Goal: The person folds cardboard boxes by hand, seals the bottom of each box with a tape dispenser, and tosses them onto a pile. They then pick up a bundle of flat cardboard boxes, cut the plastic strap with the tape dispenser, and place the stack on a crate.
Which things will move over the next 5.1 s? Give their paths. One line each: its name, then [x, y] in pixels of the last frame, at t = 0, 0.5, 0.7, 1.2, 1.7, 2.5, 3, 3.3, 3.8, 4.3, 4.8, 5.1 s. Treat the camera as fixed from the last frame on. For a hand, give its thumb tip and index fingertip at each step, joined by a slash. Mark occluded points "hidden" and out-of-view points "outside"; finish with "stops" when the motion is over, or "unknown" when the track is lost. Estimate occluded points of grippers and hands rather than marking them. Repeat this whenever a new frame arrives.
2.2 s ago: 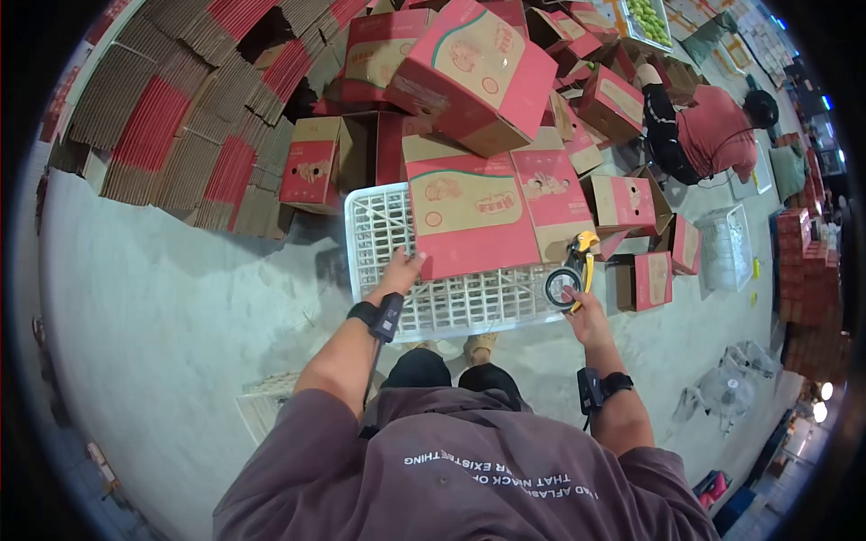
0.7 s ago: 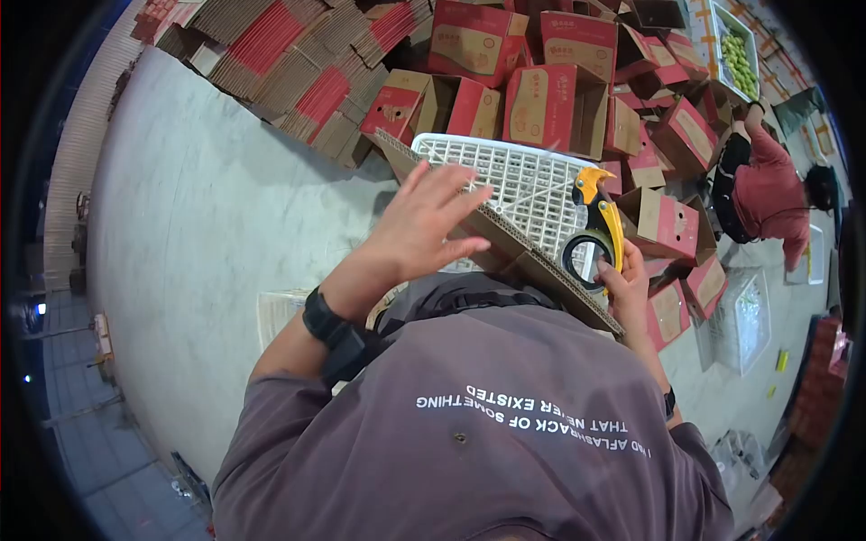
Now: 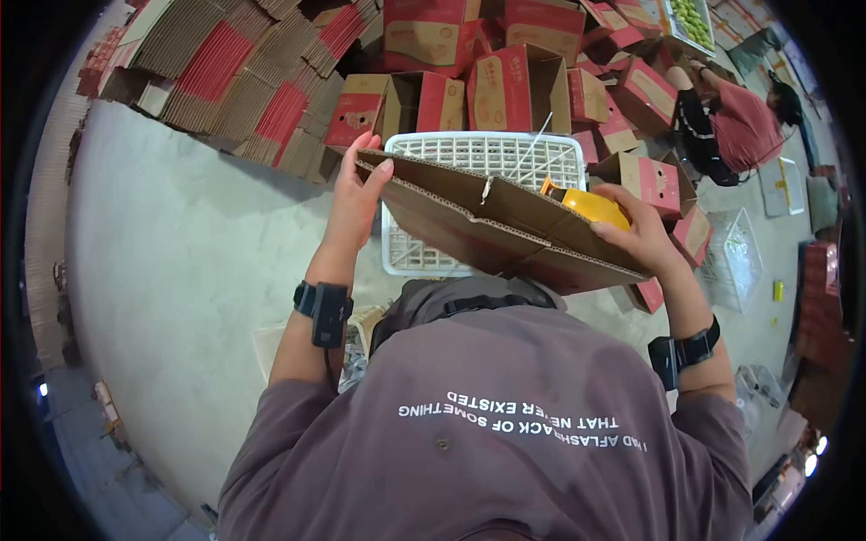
red and brown cardboard box: [501, 227] [506, 249] [491, 249] [468, 232] [477, 240] [483, 205] [537, 193] [552, 198] [512, 184] [485, 176] [559, 210] [559, 238]
yellow tape dispenser: [589, 207] [513, 134] [476, 127] [617, 116] [539, 147] [498, 184] [358, 106] [361, 171] [481, 212] [562, 243] [488, 89] [448, 170]
left hand: [388, 162]/[371, 134] [397, 214]/[410, 185] [481, 240]/[495, 215] [564, 264]/[600, 225] [409, 275]/[433, 267] [418, 174]/[401, 145] [456, 261]/[451, 202] [458, 266]/[453, 202] [445, 262]/[441, 229] [439, 236]/[428, 197] [480, 304]/[492, 259] [480, 291]/[493, 247]
right hand: [594, 231]/[598, 193] [517, 159]/[526, 113] [481, 147]/[493, 110] [645, 113]/[637, 103] [562, 154]/[549, 137] [527, 218]/[528, 153] [343, 97]/[360, 73] [339, 179]/[348, 159] [508, 223]/[493, 179] [565, 254]/[566, 231] [468, 73]/[486, 63] [418, 170]/[429, 153]

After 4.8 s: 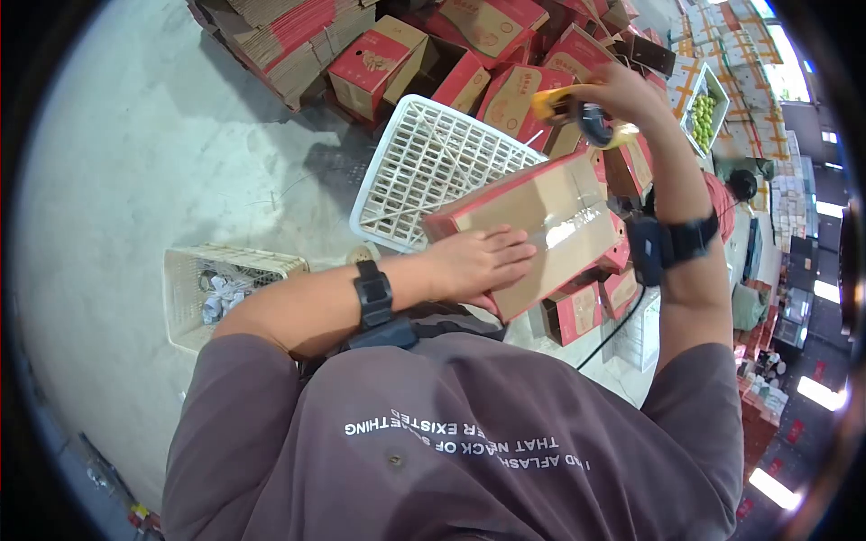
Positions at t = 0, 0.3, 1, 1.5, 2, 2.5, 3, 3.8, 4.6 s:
red and brown cardboard box: [528, 230] [518, 255] [496, 191] [559, 21] stops
yellow tape dispenser: [579, 115] [495, 162] [537, 274] [670, 208] [520, 270] [515, 250] [507, 254] [515, 259] hidden
left hand: [494, 305]/[526, 267] [494, 292]/[524, 254] [521, 290]/[552, 244] [632, 224]/[628, 179] unknown
right hand: [577, 93]/[587, 92] [463, 146]/[476, 134] [549, 289]/[556, 273] [678, 238]/[671, 228] [529, 293]/[530, 289] [521, 269]/[522, 268] [506, 273]/[513, 274] [496, 260]/[513, 240] [388, 18]/[411, 18]

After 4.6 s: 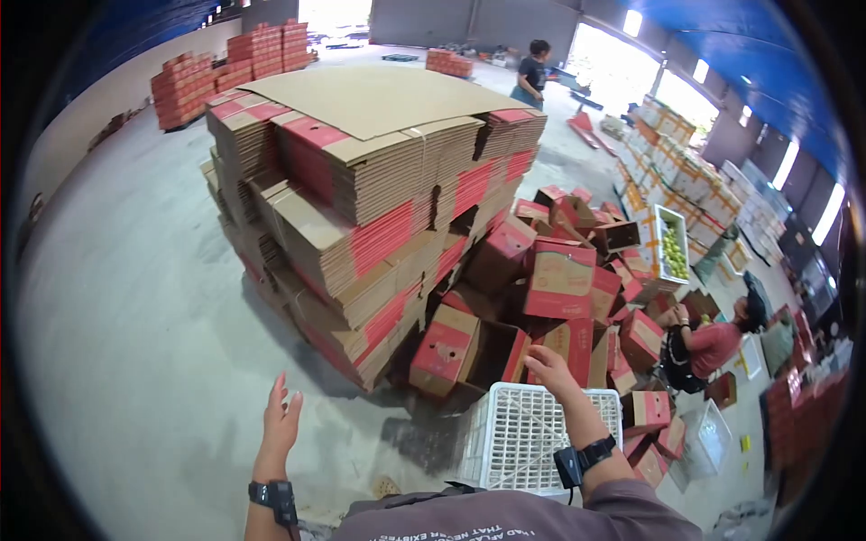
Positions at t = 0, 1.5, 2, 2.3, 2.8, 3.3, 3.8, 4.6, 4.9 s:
strapped bundle of flat cardboard boxes: [379, 160] [379, 160] [369, 181] [368, 188] [380, 238] [493, 387] [540, 433] [552, 394] [541, 395]
left hand: [300, 396]/[284, 374] [328, 189]/[313, 184] [249, 198]/[258, 193] [252, 191]/[269, 187] [246, 222]/[267, 220] [363, 305]/[374, 312] [483, 328]/[477, 351] [518, 296]/[524, 312] [517, 295]/[520, 311]
right hand: [524, 359]/[527, 350] [484, 145]/[477, 151] [509, 185]/[498, 182] [496, 204]/[489, 202] [526, 357]/[520, 348] [568, 480]/[560, 468] [604, 502]/[592, 491] [591, 475]/[596, 477] [596, 475]/[594, 477]

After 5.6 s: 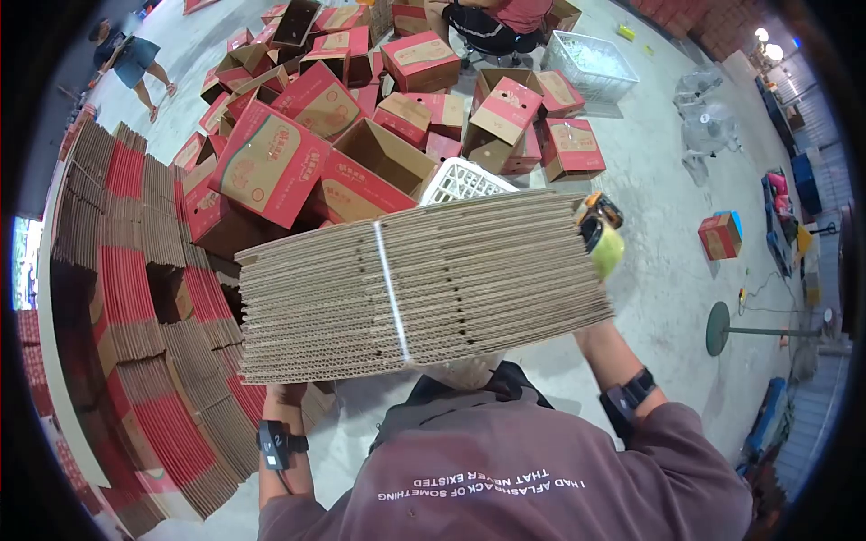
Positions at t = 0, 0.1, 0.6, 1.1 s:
yellow tape dispenser: [601, 233] [626, 230] [586, 205] [520, 222]
strapped bundle of flat cardboard boxes: [419, 287] [427, 287] [447, 252] [446, 260]
left hand: [271, 340]/[290, 326] [273, 340]/[290, 331] [381, 311]/[351, 286] [456, 275]/[457, 277]
right hand: [573, 261]/[568, 247] [600, 254]/[589, 242] [588, 225]/[578, 225] [540, 237]/[542, 216]

